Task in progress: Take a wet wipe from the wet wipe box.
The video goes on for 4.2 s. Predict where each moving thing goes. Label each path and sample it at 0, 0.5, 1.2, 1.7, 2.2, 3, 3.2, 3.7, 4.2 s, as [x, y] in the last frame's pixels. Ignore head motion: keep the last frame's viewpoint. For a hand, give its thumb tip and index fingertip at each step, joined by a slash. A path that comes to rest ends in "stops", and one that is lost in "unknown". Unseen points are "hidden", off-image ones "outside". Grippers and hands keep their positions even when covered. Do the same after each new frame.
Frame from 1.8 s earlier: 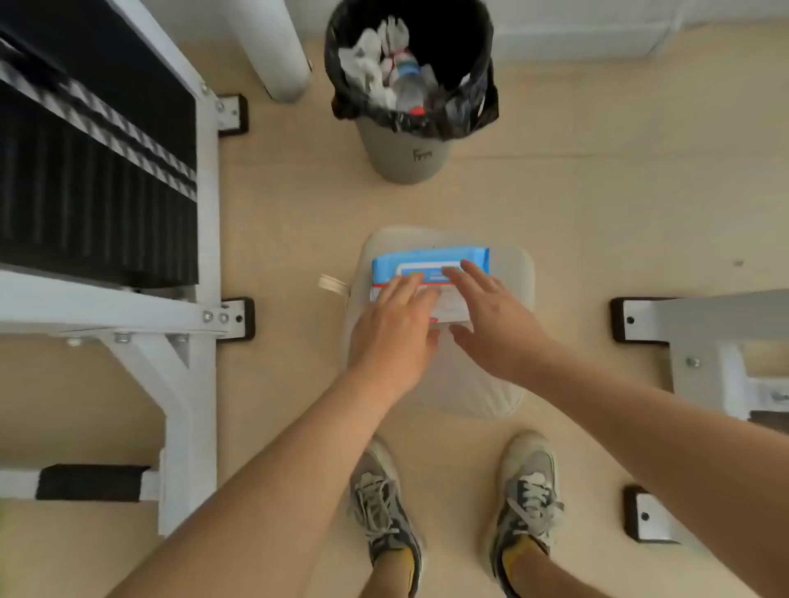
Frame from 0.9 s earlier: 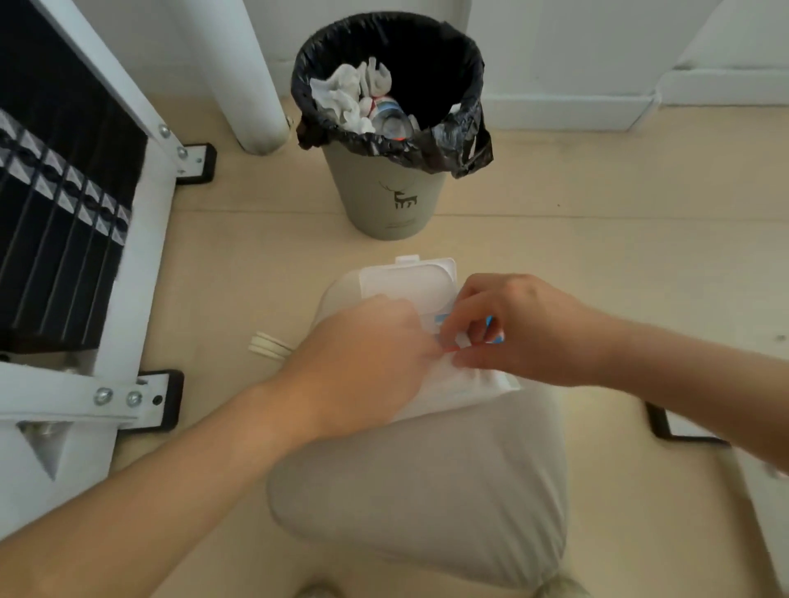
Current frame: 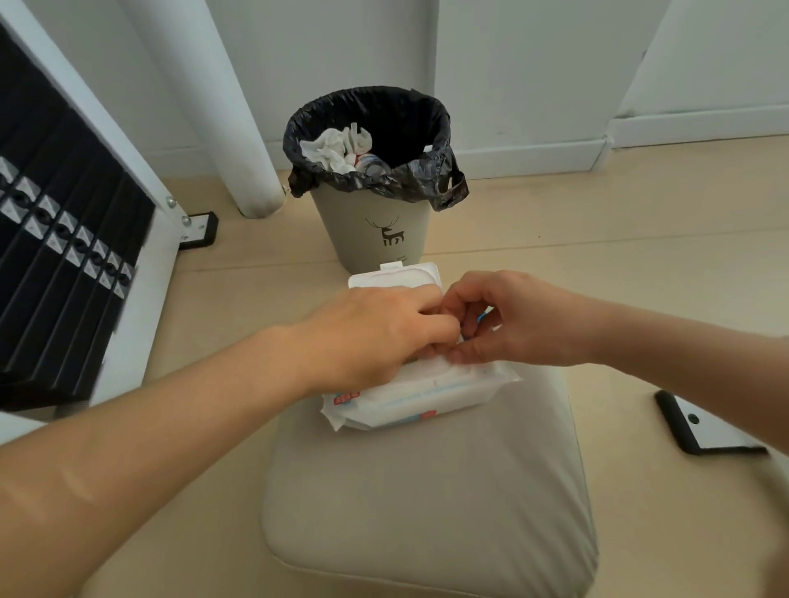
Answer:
blue and white wet wipe pack with flip lid: [422, 374] [394, 373] [399, 373] [406, 375] [417, 368] [420, 371] [423, 370] [424, 372] [410, 380]
white wet wipe: hidden hidden hidden hidden [398, 344] [411, 332] [402, 333] [412, 336] [392, 336]
left hand: [422, 343]/[441, 346] [353, 357]/[336, 368] [358, 360]/[377, 338] [406, 348]/[399, 349] [393, 323]/[402, 342] [403, 335]/[402, 339] [400, 310]/[400, 327] [417, 359]/[401, 337] [395, 327]/[394, 339]
right hand: [446, 356]/[441, 334] [402, 355]/[393, 365] [410, 350]/[411, 342] [416, 345]/[416, 340] [409, 346]/[405, 329] [420, 324]/[412, 326] [413, 338]/[408, 328] [412, 318]/[413, 327] [395, 343]/[399, 341]

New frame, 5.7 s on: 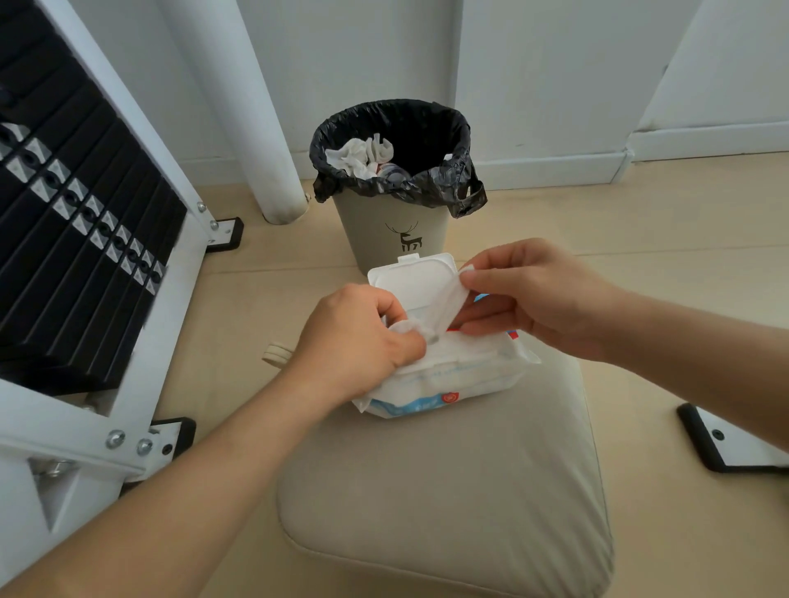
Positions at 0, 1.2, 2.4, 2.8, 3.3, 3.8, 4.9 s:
blue and white wet wipe pack with flip lid: [444, 363] [461, 369] [452, 362] [452, 358] [452, 358] [452, 358] [436, 380]
white wet wipe: [438, 311] [460, 317] [451, 305] [442, 318] [446, 292] [447, 308] [415, 341]
left hand: [418, 335]/[404, 340] [430, 347]/[437, 356] [463, 308]/[450, 294] [455, 305]/[440, 293] [402, 286]/[402, 291] [436, 277]/[435, 304] [411, 307]/[412, 303]
right hand: [459, 282]/[452, 294] [460, 282]/[471, 294] [456, 303]/[445, 301] [459, 303]/[455, 303] [480, 277]/[486, 287] [452, 337]/[469, 331] [436, 350]/[432, 351]

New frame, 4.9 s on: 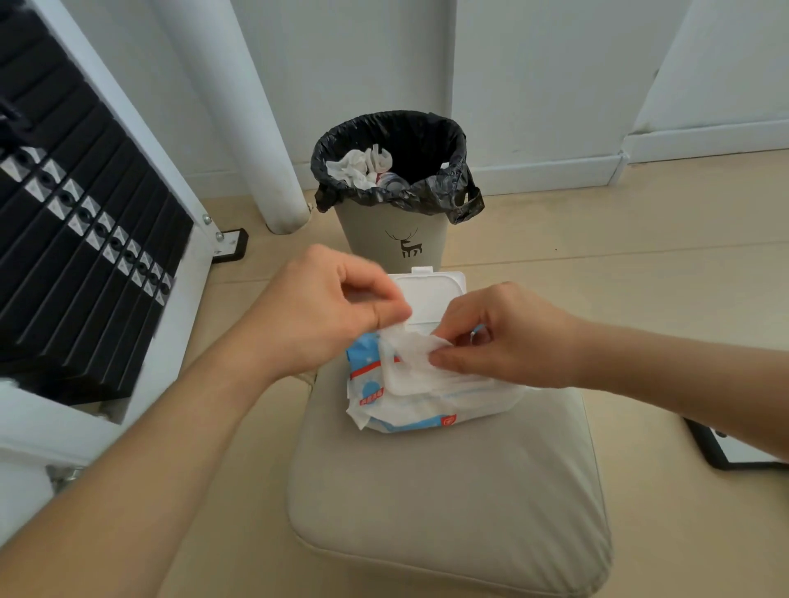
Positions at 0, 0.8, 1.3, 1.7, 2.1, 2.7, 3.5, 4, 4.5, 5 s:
blue and white wet wipe pack with flip lid: [432, 381] [413, 393] [396, 399] [384, 399] [379, 399] [391, 406] [422, 402] [431, 396] [436, 391] [428, 389]
white wet wipe: [413, 345] [392, 369] [372, 340] [315, 297] [306, 364] [317, 380] [341, 369] [365, 296] [363, 433] [408, 467]
left hand: [408, 312]/[408, 308] [386, 354]/[374, 349] [382, 288]/[383, 293] [286, 284]/[293, 267] [354, 360]/[349, 357] [352, 413]/[322, 397] [382, 383]/[367, 378] [406, 306]/[408, 303] [401, 419]/[412, 399] [400, 439]/[406, 407]
right hand: [433, 353]/[430, 354] [416, 357]/[417, 361] [376, 377]/[430, 367] [378, 378]/[386, 365] [381, 378]/[387, 387] [374, 385]/[363, 334] [410, 380]/[407, 386] [474, 400]/[426, 378] [452, 403]/[457, 373] [476, 442]/[446, 397]

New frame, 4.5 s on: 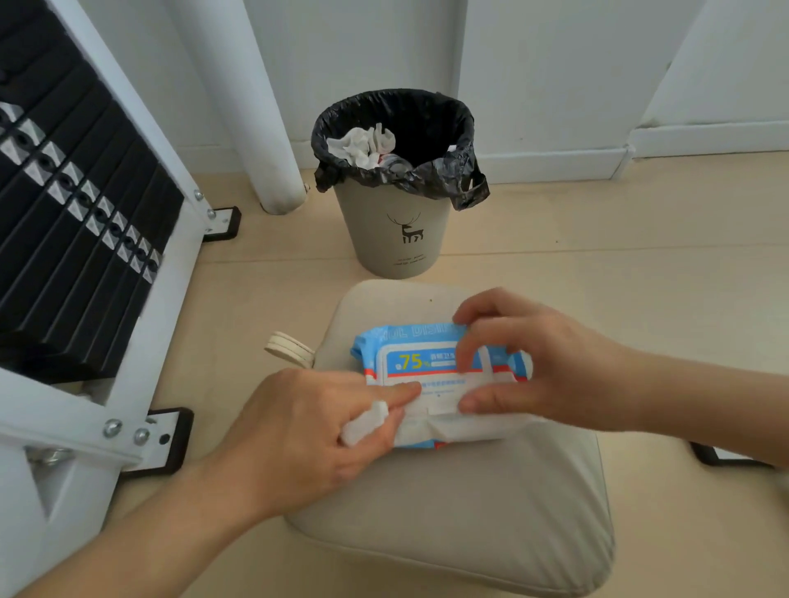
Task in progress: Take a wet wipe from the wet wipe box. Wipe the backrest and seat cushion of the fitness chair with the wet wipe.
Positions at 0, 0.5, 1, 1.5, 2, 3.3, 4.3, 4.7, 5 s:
blue and white wet wipe pack with flip lid: [444, 382] [432, 379] [519, 359] stops
white wet wipe: [365, 423] [410, 459] [519, 251] hidden hidden hidden hidden hidden hidden
left hand: [407, 410]/[416, 390] [402, 430]/[408, 397] [551, 307]/[532, 142] unknown
right hand: [460, 395]/[464, 364] [481, 435]/[450, 388] [459, 243]/[436, 228] unknown

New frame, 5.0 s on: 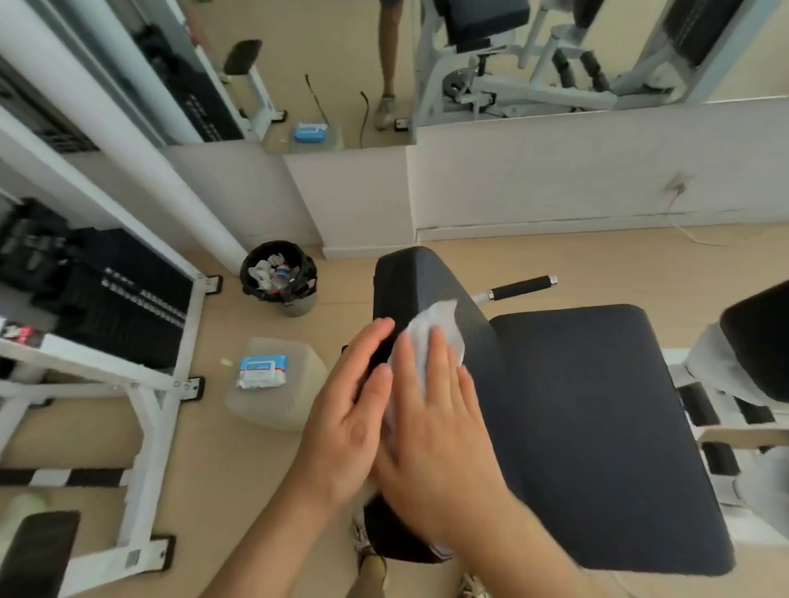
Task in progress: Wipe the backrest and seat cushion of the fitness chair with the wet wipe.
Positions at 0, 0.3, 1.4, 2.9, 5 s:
white wet wipe: [432, 345] [425, 321] [411, 330] [404, 381] [456, 395]
left hand: [391, 362]/[395, 320] [381, 339]/[390, 306] [350, 267]/[383, 267] [397, 343]/[417, 309] [454, 314]/[436, 266]
right hand: [378, 413]/[405, 345] [367, 363]/[416, 280] [449, 349]/[445, 345] [382, 423]/[394, 351] [444, 378]/[457, 331]

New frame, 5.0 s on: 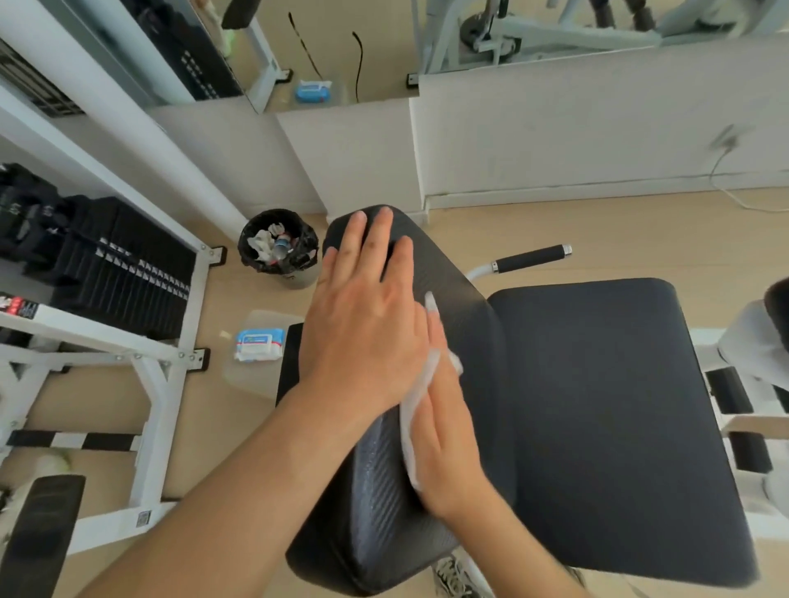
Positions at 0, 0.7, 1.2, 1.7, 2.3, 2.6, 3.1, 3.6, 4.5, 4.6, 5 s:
white wet wipe: [420, 388] [461, 353] [477, 338] [468, 409] [427, 505] [408, 525] [385, 533] [510, 492] [507, 451] [507, 436] [521, 396]
left hand: [411, 291]/[402, 232] [474, 350]/[454, 277] [493, 349]/[482, 288] [427, 435]/[398, 370] [359, 471]/[368, 401] [312, 507]/[332, 456] outside [480, 595]/[483, 560] [497, 508]/[485, 475] [500, 493]/[487, 466] [523, 492]/[511, 437]

